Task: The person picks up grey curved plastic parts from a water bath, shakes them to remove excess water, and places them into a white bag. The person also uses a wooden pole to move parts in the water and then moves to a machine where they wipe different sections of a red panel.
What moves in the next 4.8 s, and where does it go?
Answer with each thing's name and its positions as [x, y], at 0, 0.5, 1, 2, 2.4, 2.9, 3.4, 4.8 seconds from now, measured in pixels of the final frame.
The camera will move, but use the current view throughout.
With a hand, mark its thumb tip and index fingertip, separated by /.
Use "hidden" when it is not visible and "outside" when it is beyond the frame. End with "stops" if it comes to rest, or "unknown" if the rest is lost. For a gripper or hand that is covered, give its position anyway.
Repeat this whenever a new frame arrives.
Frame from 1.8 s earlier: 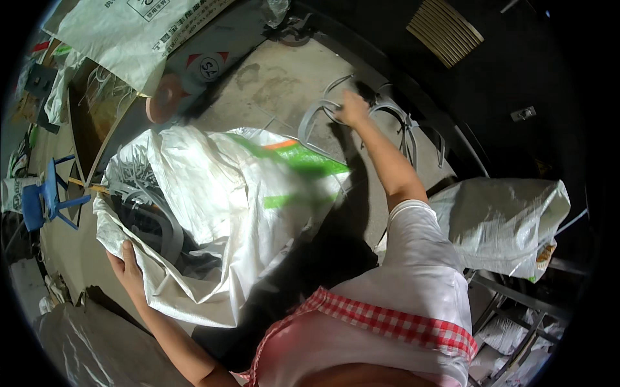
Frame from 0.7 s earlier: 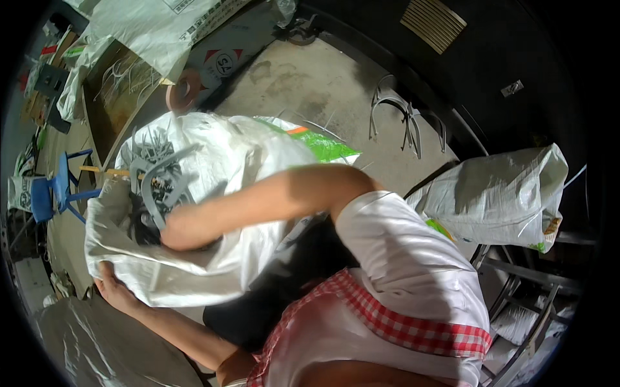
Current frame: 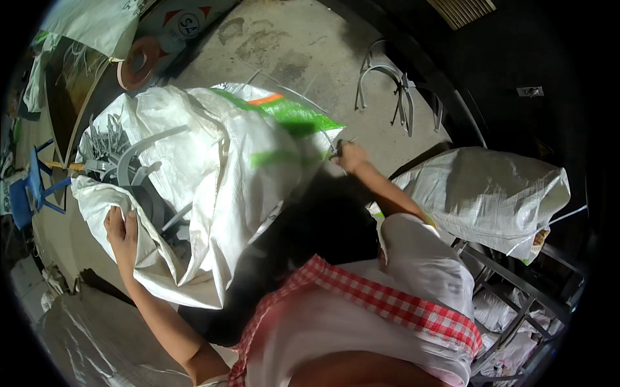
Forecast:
white woven sack with green and orange print: [203, 184] [200, 179] [192, 175] [205, 179] [188, 191] [197, 191] [200, 176] [189, 185]
bunch of thin grey plastic strips: [335, 150] [305, 90] [264, 63] [267, 58] [85, 164] hidden hidden hidden
bunch of grey curved plastic parts: [392, 87] [392, 87] [392, 87] [392, 87] [392, 87] [392, 87] [393, 85] [363, 104]
left hand: [129, 214]/[121, 206] [129, 216]/[123, 209] [135, 216]/[130, 219] [127, 222]/[117, 212] [81, 264]/[81, 249] [104, 223]/[93, 215] [100, 229]/[90, 225] [103, 224]/[93, 215]
right hand: [337, 156]/[344, 151] [316, 100]/[320, 98] [275, 76]/[279, 73] [270, 76]/[271, 78] [121, 166]/[121, 166] [182, 128]/[173, 107] [395, 95]/[407, 78] [362, 115]/[350, 93]

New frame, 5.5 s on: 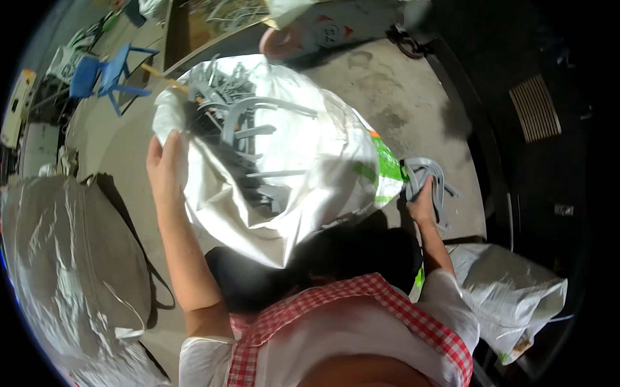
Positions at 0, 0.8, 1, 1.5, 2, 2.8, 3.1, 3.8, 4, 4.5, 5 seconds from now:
white woven sack with green and orange print: [276, 160] [246, 161] [254, 156] [264, 154] [257, 169] [249, 139] [261, 146] [246, 134] [233, 137] [243, 116] [243, 116]
bunch of grey curved plastic parts: [426, 182] [210, 148] [218, 137] [235, 145] [235, 145] hidden hidden hidden hidden hidden hidden
left hand: [171, 133]/[171, 127] [131, 178]/[134, 166] [145, 169]/[151, 161] [136, 152]/[148, 151] [145, 172]/[155, 164] [94, 167]/[108, 154] [73, 217]/[69, 187] [227, 245]/[233, 230] [197, 254]/[204, 227] [186, 298]/[194, 285] [157, 215]/[167, 211]
right hand: [409, 198]/[431, 174] [217, 214]/[217, 204] [237, 206]/[238, 190] [302, 81]/[317, 85] [288, 86]/[294, 72] [330, 6]/outside [330, 16]/outside [285, 141]/[271, 124] [361, 293]/[359, 275] [425, 356]/[431, 341] [402, 375]/[411, 362]

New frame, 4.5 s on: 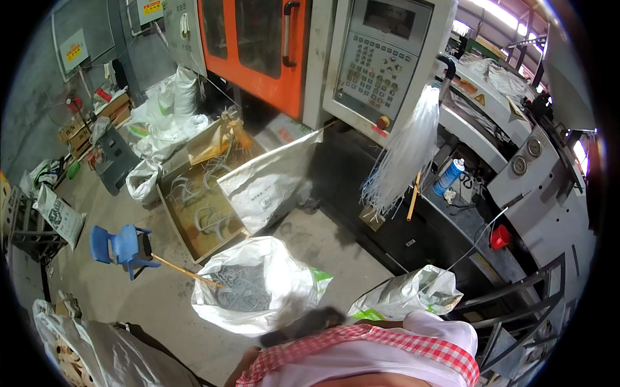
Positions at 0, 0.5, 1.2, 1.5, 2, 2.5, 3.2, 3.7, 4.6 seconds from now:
crumpled white rag: [450, 195] [450, 195] [450, 195] [448, 195] [432, 220] [423, 229] [403, 233] [390, 236] [367, 221]
left hand: [262, 350]/[261, 347] [242, 319]/[243, 319] [279, 298]/[283, 296] [313, 279]/[313, 275] [409, 235]/[413, 223] [417, 226]/[416, 225] [381, 224]/[375, 231] [386, 232]/[381, 239] [362, 221]/[358, 219]
right hand: [346, 316]/[349, 315] [343, 323]/[347, 322] [447, 219]/[449, 219] [444, 202]/[446, 198] [435, 213]/[433, 216] [448, 231]/[445, 233] [494, 246]/[494, 247] [490, 254]/[491, 255] [417, 216]/[415, 212]

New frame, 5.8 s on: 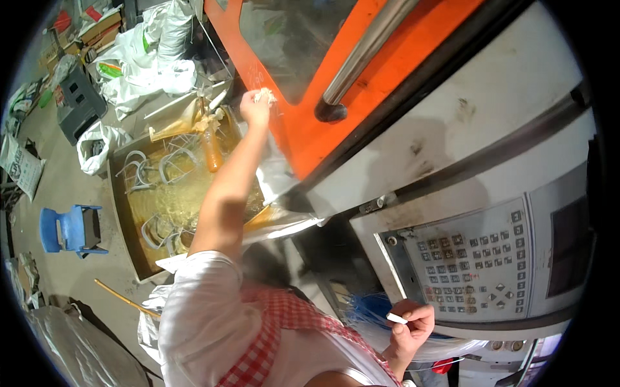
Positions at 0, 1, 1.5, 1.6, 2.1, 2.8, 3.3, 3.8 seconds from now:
crumpled white rag: [264, 97] [265, 207] [243, 204] [240, 204] [237, 203] hidden hidden hidden
small white chalk stick: [396, 318] [280, 112] [282, 104] [280, 108] [283, 112] [300, 291] outside [446, 374]
left hand: [271, 96]/[266, 94] [265, 203]/[266, 199] [245, 203]/[244, 198] [242, 203]/[241, 198] [237, 202]/[236, 197] [275, 242]/[279, 238] [329, 329]/[331, 330] [367, 373]/[369, 373]
right hand: [396, 325]/[409, 318] [284, 116]/[286, 116] [286, 111]/[288, 109] [286, 113]/[287, 109] [290, 124]/[292, 122] [307, 297]/[305, 289] outside [443, 369]/[444, 373]

